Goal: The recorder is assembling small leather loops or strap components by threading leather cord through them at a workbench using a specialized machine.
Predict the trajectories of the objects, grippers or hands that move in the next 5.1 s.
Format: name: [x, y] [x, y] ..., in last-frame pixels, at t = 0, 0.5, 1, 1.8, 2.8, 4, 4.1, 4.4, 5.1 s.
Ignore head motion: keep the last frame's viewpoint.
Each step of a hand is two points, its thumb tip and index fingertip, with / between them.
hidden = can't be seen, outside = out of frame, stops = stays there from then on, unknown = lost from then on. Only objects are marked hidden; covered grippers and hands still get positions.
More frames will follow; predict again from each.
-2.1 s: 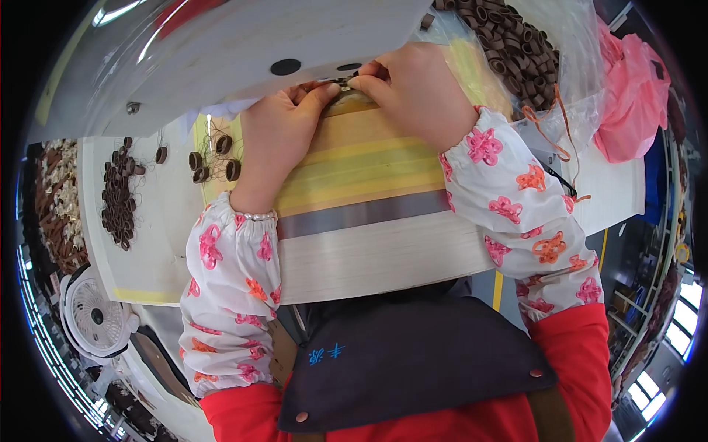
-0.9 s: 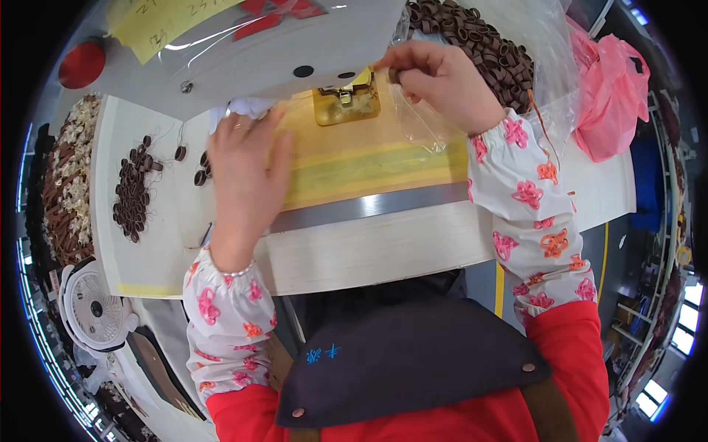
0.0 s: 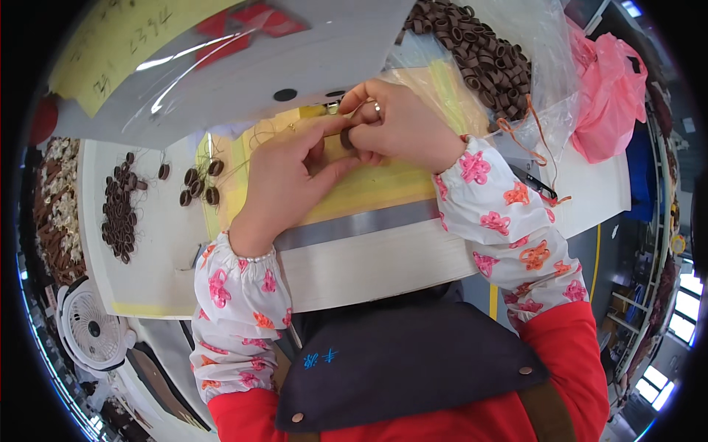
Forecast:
brown leather loop: [347, 138] [335, 145] [337, 122] [335, 106] [325, 103] [346, 124] [341, 126] [333, 123] [336, 109]
left hand: [343, 157]/[339, 131] [335, 148]/[328, 140] [329, 133]/[324, 124] [325, 110]/[317, 111] [319, 109]/[310, 110] [329, 143]/[331, 127] [330, 144]/[331, 127] [327, 129]/[318, 122] [329, 111]/[315, 116]
right hand: [354, 136]/[347, 118] [350, 150]/[347, 133] [349, 124]/[348, 112] [349, 104]/[352, 96] [345, 100]/[354, 93] [349, 142]/[350, 134] [346, 138]/[351, 132] [347, 118]/[354, 109] [351, 105]/[356, 102]

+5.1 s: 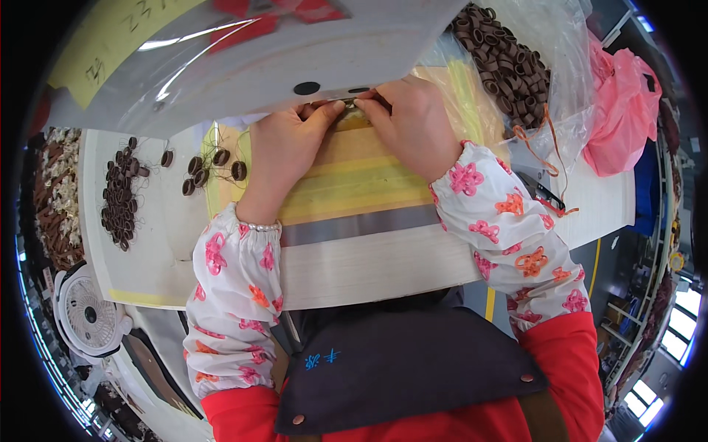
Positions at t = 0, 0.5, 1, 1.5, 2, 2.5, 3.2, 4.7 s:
brown leather loop: [348, 103] [348, 101] [341, 103] [337, 115] [265, 147] [229, 172] stops
brown leather loop: hidden hidden hidden hidden hidden hidden [355, 140] [348, 100]
left hand: [342, 105]/[327, 110] [339, 104]/[325, 111] [332, 105]/[321, 109] [332, 136]/[313, 151] [260, 146]/[255, 130] [321, 124]/[312, 110] [358, 155]/[348, 127] [340, 104]/[327, 103]
right hand: [365, 101]/[371, 98] [364, 101]/[371, 95] [360, 99]/[367, 95] [399, 57]/[408, 53] [411, 32]/[418, 20] [415, 80]/[407, 68] [361, 138]/[364, 125] [361, 97]/[366, 91]

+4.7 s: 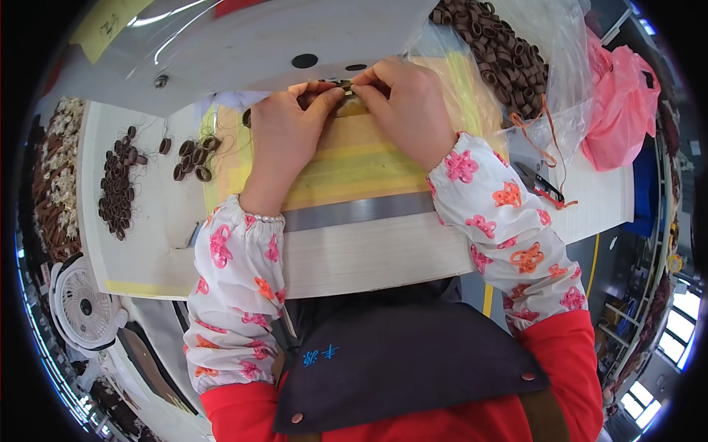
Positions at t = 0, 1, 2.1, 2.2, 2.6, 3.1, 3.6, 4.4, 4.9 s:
brown leather loop: [346, 88] [341, 85] [366, 146] [359, 111] [347, 97] [347, 90] [349, 91] [351, 87] [294, 127]
left hand: [338, 91]/[326, 91] [329, 90]/[316, 93] [333, 120]/[336, 113] [336, 119]/[337, 108] [337, 105]/[324, 109] [338, 94]/[324, 99] [341, 94]/[326, 94] [335, 93]/[320, 102] [281, 136]/[265, 155]
right hand: [360, 85]/[365, 80] [356, 86]/[367, 80] [361, 149]/[363, 144] [363, 117]/[364, 116] [358, 96]/[365, 90] [362, 91]/[366, 86] [365, 88]/[367, 81] [360, 88]/[372, 86] [455, 25]/[461, 21]

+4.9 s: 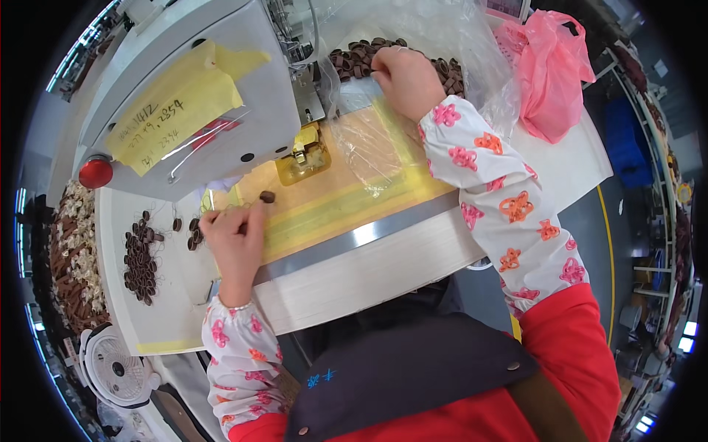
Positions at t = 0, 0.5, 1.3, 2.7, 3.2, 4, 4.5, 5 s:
brown leather loop: [267, 197] hidden hidden [241, 198] stops
brown leather loop: hidden hidden [311, 175] [293, 188] [309, 171] [303, 159] stops
left hand: [263, 205]/[254, 222] [280, 185]/[270, 168] [309, 184]/[303, 171] [309, 187]/[305, 180] [306, 176]/[302, 175] [298, 162]/[291, 163] [296, 161]/[289, 163] [292, 163]/[285, 168]
right hand: [372, 75]/[376, 68] [378, 65]/[385, 59] [313, 178]/[314, 170] [317, 195]/[296, 177] [317, 177]/[313, 163] [313, 154]/[312, 148] stops

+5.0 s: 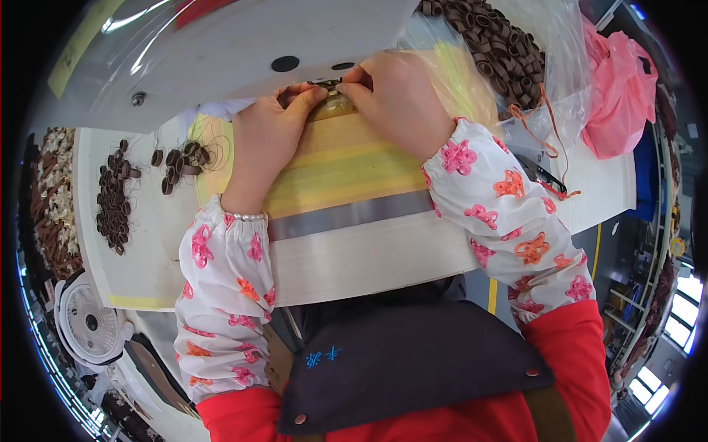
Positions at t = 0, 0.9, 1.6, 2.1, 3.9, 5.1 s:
brown leather loop: [332, 86] [335, 82] [350, 150] [339, 109] [336, 86] [251, 138]
left hand: [322, 92]/[308, 97] [317, 123]/[321, 110] [332, 117]/[340, 110] [329, 119]/[330, 101] [326, 92]/[312, 97] [230, 136]/[228, 124]
right hand: [349, 84]/[355, 78] [339, 92]/[354, 80] [346, 169]/[351, 156] [348, 110]/[353, 111] [352, 85]/[359, 80] [494, 24]/[503, 19]

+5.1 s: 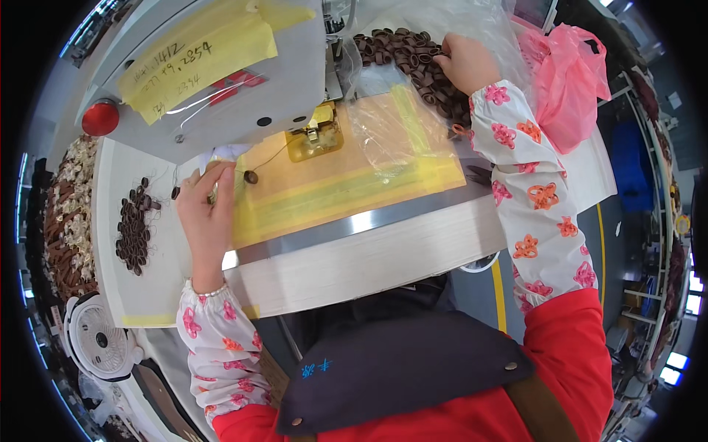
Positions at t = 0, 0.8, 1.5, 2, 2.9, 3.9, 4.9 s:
brown leather loop: [251, 177] hidden hidden hidden hidden hidden [242, 162]
brown leather loop: hidden [331, 149] [327, 157] [321, 156] [305, 178] [298, 171] [317, 136]
left hand: [235, 174]/[233, 166] [295, 158]/[301, 155] [302, 171]/[312, 165] [315, 163]/[314, 161] [309, 188]/[307, 183] [315, 171]/[314, 168] [310, 141]/[303, 139]
right hand: [441, 57]/[449, 50] [336, 149]/[328, 138] [333, 157]/[327, 145] [330, 159]/[324, 148] [318, 193]/[316, 184] [326, 177]/[310, 165] [327, 135]/[331, 129]

